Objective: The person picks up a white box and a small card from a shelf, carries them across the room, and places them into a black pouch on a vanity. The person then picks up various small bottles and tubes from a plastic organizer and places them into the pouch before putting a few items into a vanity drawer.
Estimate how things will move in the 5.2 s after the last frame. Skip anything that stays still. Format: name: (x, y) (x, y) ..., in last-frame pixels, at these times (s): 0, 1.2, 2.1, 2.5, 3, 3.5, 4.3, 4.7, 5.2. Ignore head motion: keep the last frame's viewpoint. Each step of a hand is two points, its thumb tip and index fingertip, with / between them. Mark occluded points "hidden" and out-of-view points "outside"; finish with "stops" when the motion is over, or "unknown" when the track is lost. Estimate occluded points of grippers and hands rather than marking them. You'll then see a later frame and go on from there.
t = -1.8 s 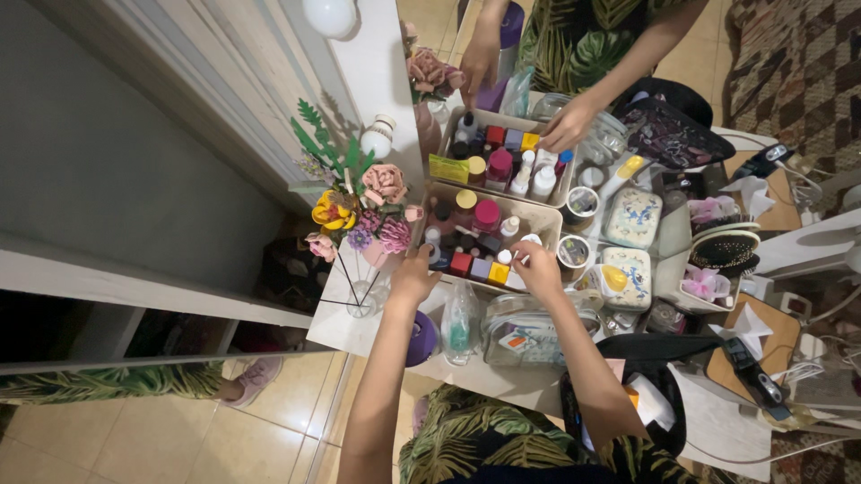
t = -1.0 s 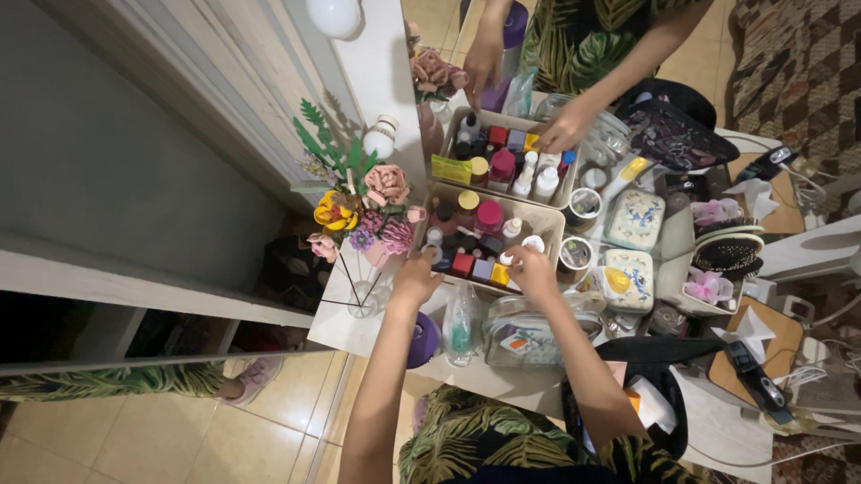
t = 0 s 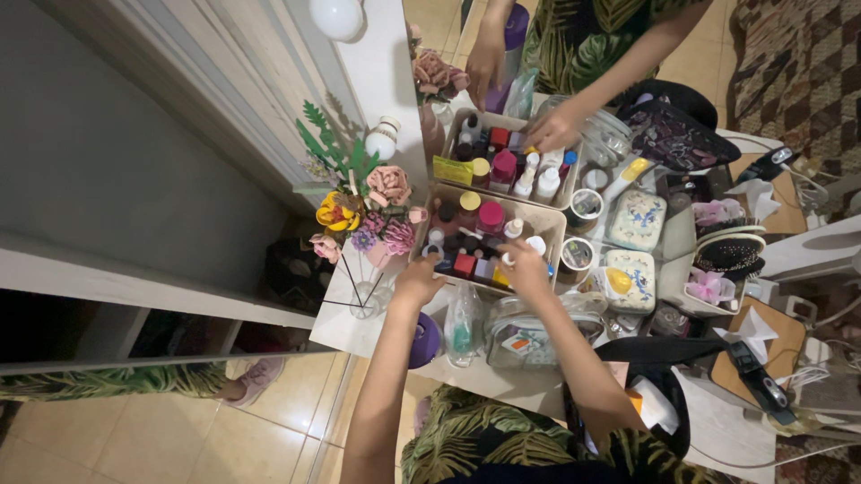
small white carton box: (520, 282) (520, 282) (520, 282) (514, 283) (535, 295) (562, 381) (566, 381) (550, 395) (557, 377)
left hand: (445, 280)/(438, 256) (418, 322)/(421, 313) (447, 342)/(450, 330) (477, 333)/(480, 320) (511, 346)/(505, 299) (546, 382)/(560, 350) (557, 383)/(552, 349) (568, 381)/(557, 345) (581, 384)/(573, 346)
right hand: (499, 265)/(500, 248) (493, 324)/(491, 314) (537, 283)/(536, 280) (535, 285)/(534, 281) (556, 304)/(571, 306) (590, 400)/(571, 391) (585, 400)/(595, 390) (595, 391)/(585, 373) (590, 369)/(578, 362)

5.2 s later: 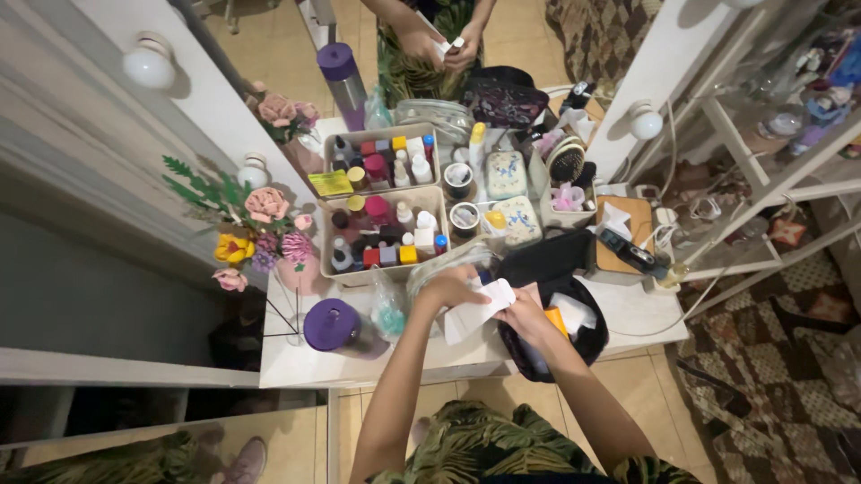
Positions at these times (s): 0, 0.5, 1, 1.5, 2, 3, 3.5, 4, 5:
small white carton box: (475, 312) (502, 308) (503, 316) (472, 319) (442, 341) (471, 309) (468, 320) (470, 312) (449, 305)
white cylindrical cosmetic bottle: hidden hidden hidden (550, 289) (530, 305) (493, 334) stops
left hand: (487, 303)/(475, 279) (510, 306)/(490, 292) (516, 314)/(504, 300) (483, 308)/(475, 286) (445, 327)/(431, 308) (468, 320)/(455, 305) (461, 322)/(447, 308) (468, 318)/(457, 302) (457, 309)/(433, 289)
right hand: (499, 295)/(489, 294) (522, 303)/(508, 300) (534, 302)/(515, 300) (574, 283)/(571, 275) (489, 342)/(482, 328) (479, 316)/(473, 292) (482, 320)/(471, 299) (478, 314)/(484, 302) (459, 306)/(444, 286)

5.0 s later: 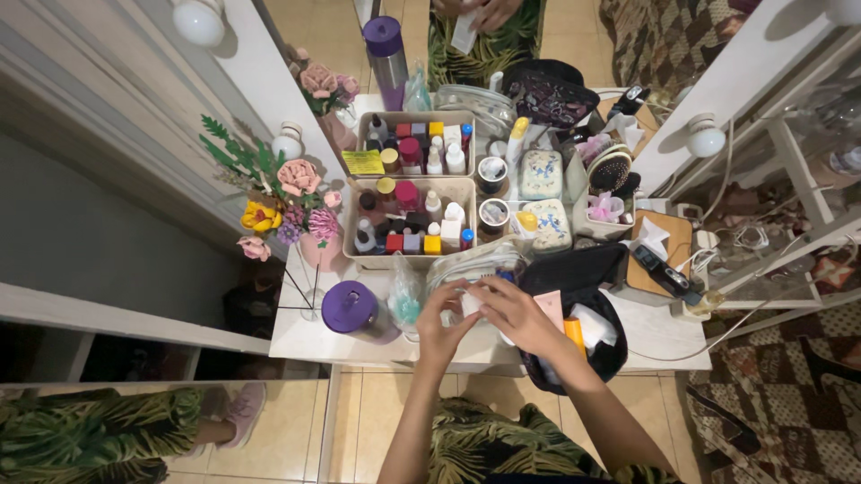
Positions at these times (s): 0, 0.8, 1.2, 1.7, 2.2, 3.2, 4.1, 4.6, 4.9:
small white carton box: (471, 305) (456, 229) (454, 237) (448, 243) stops
white vanity drawer: hidden hidden hidden hidden (343, 375) (330, 377) (319, 407) stops
left hand: (480, 311)/(458, 288) (435, 283)/(423, 261) (424, 293)/(417, 275) (423, 323)/(416, 308) (362, 396)/(349, 379) (347, 389)/(342, 357) (321, 440)/(316, 432) (311, 442)/(307, 421) (311, 449)/(301, 421)
right hand: (483, 309)/(470, 286) (466, 237)/(463, 211) (464, 248)/(454, 226) (454, 260)/(451, 251) (392, 381)/(381, 374) (359, 419)/(355, 399) (348, 439)/(347, 434) (339, 442)/(340, 422) (337, 441)/(341, 418)

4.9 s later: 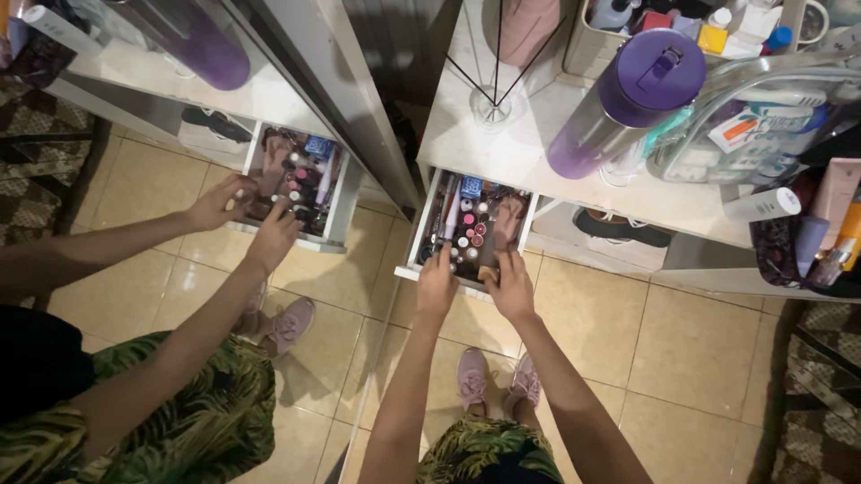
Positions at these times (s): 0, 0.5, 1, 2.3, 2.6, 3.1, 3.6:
white vanity drawer: (470, 235) (474, 232) (473, 210) (472, 191) stops
mirrored cabinet door: (188, 249) (188, 249) (155, 225) (160, 221) (165, 213) (167, 235) (129, 331)
left hand: (451, 278)/(448, 244) (426, 256)/(419, 221) (382, 196)/(379, 165) (353, 167)/(373, 173) (353, 171)/(375, 178) (354, 165)/(380, 180) (362, 248)/(354, 227)
right hand: (486, 276)/(497, 252) (474, 300)/(478, 249) (492, 251)/(506, 197) (527, 198)/(516, 163) (526, 192)/(517, 159) (528, 194)/(518, 159) (515, 206)/(510, 163)

